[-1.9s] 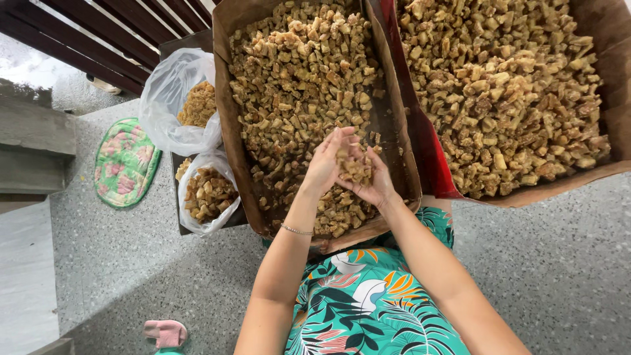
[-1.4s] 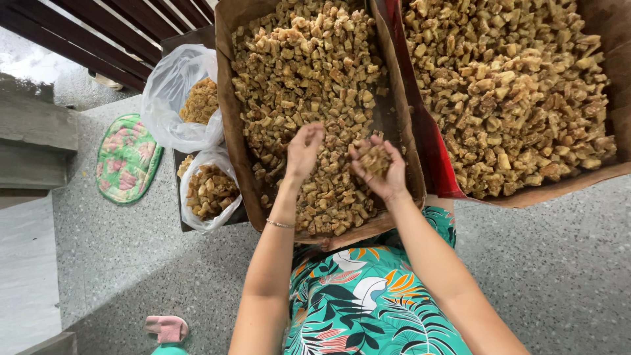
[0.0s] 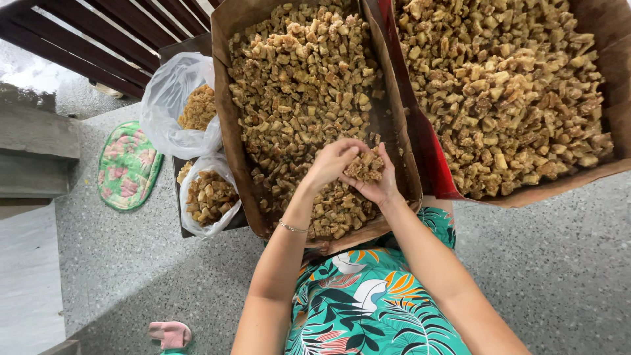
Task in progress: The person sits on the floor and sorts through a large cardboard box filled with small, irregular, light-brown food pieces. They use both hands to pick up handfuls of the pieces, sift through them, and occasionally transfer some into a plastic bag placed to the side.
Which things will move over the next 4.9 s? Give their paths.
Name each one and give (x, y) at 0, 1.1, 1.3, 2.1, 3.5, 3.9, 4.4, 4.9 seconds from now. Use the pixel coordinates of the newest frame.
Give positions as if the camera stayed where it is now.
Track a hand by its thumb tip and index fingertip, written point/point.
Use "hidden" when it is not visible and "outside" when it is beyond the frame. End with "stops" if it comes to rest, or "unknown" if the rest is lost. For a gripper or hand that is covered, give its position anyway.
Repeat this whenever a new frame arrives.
left hand: (357, 150)/(365, 146) (373, 177)/(374, 167) (371, 180)/(375, 169) (382, 186)/(383, 175) (334, 171)/(323, 150) (328, 193)/(319, 175) (352, 162)/(362, 157) (322, 158)/(324, 147)
right hand: (384, 143)/(356, 144) (383, 140)/(371, 137) (382, 145)/(370, 142) (385, 146)/(375, 145) (373, 153)/(368, 150) (369, 149)/(363, 149) (374, 147)/(351, 147) (375, 148)/(350, 142)

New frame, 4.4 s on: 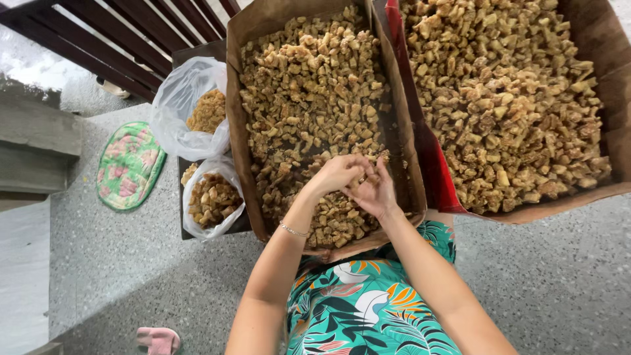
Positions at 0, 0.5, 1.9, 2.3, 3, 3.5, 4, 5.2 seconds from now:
handful of light-brown food pieces: (369, 176) (368, 172) (371, 177) (372, 180) (366, 177) (376, 172) (385, 170) (372, 173)
left hand: (358, 172)/(367, 168) (328, 166)/(330, 156) (327, 177)/(326, 165) (321, 203)/(321, 193) (361, 158)/(363, 149) (333, 162)/(335, 151) (330, 185)/(328, 179) (341, 169)/(346, 162)
right hand: (380, 158)/(357, 157) (381, 159)/(357, 152) (381, 159)/(369, 157) (375, 166)/(367, 156) (382, 156)/(357, 156) (390, 156)/(372, 145) (396, 156)/(383, 146) (388, 160)/(370, 150)

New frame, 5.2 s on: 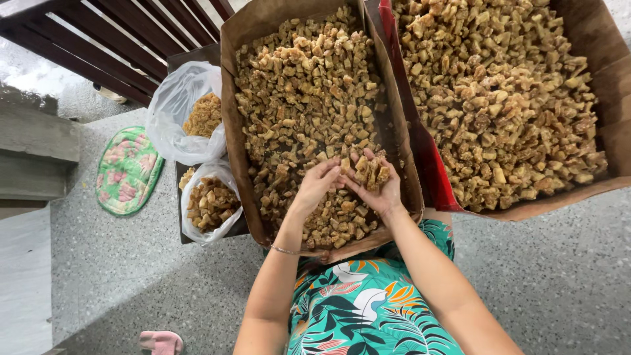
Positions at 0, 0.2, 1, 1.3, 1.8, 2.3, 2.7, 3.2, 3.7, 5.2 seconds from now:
handful of light-brown food pieces: (368, 172) (364, 173) (365, 174) (363, 175) (365, 177) (366, 177) (364, 176) (365, 176) (366, 175) (384, 168)
left hand: (337, 168)/(342, 161) (338, 167)/(348, 171) (233, 180)/(235, 176) (185, 194)/(183, 197) (225, 181)/(210, 181) (198, 180)/(201, 184) (222, 230)/(218, 218) (220, 204)/(209, 201) (192, 193)/(190, 187) (338, 156)/(338, 142)
right hand: (384, 159)/(366, 149) (381, 160)/(362, 151) (376, 160)/(361, 152) (374, 161)/(359, 153) (376, 165)/(360, 157) (376, 164)/(361, 157) (375, 163)/(360, 156) (377, 164)/(362, 156) (379, 163)/(363, 155) (399, 157)/(386, 147)

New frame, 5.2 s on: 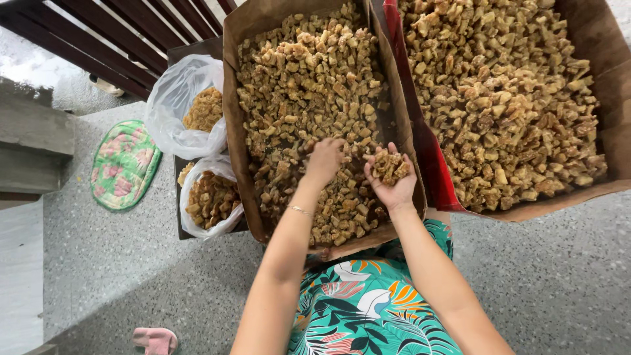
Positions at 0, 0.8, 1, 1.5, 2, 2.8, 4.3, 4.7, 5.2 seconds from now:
handful of light-brown food pieces: (389, 167) (382, 168) (381, 166) (432, 127) hidden hidden hidden hidden hidden
left hand: (343, 153)/(343, 139) (371, 169)/(387, 149) (356, 162)/(372, 139) (309, 172)/(315, 160) (333, 190)/(324, 169) (359, 166)/(364, 140) (309, 170)/(311, 155) (306, 181)/(309, 164) (337, 166)/(336, 146)
right hand: (404, 156)/(392, 145) (396, 155)/(378, 144) (396, 154)/(378, 147) (448, 100)/(435, 106) (454, 83)/(441, 90) (372, 156)/(352, 163) (387, 154)/(378, 156) (385, 154)/(374, 154) (382, 154)/(367, 158)

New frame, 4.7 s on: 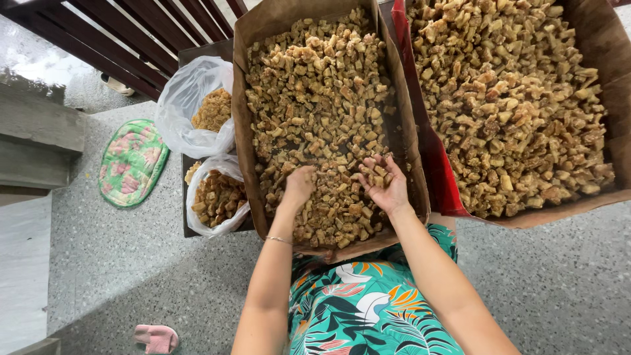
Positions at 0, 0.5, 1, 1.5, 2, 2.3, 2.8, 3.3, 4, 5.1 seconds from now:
handful of light-brown food pieces: (377, 175) (375, 179) (379, 173) (393, 170) (388, 171) (388, 170) (389, 171) (388, 170) (380, 173) (377, 173)
left hand: (311, 183)/(314, 165) (342, 168)/(341, 148) (344, 185)/(348, 175) (347, 175)/(353, 162) (342, 186)/(344, 176) (348, 189)/(351, 172) (365, 195)/(363, 173) (355, 188)/(359, 178) (369, 187)/(369, 168) (316, 160)/(323, 160)
right hand: (390, 158)/(379, 157) (387, 157)/(372, 161) (396, 156)/(377, 155) (416, 155)/(393, 154) (411, 154)/(390, 152) (409, 154)/(389, 152) (413, 155)/(391, 150) (413, 155)/(391, 150) (408, 157)/(380, 152) (396, 156)/(378, 149)

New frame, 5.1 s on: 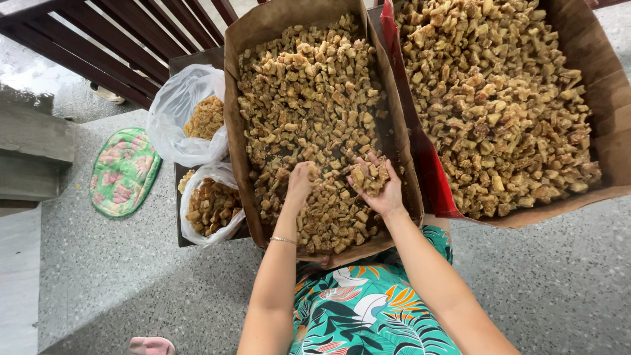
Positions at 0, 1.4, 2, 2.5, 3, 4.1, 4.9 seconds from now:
handful of light-brown food pieces: (370, 177) (371, 177) (366, 175) (366, 179) (396, 155) hidden hidden
left hand: (309, 165)/(316, 164) (289, 183)/(283, 174) (336, 172)/(341, 167) (303, 188)/(280, 168) (305, 192)/(281, 171) (306, 198)/(282, 177) (329, 187)/(323, 173)
right hand: (388, 160)/(370, 152) (393, 161)/(372, 159) (389, 161)/(365, 154) (376, 166)/(368, 161) (419, 136)/(402, 137) (487, 74)/(497, 59) (385, 147)/(381, 135)

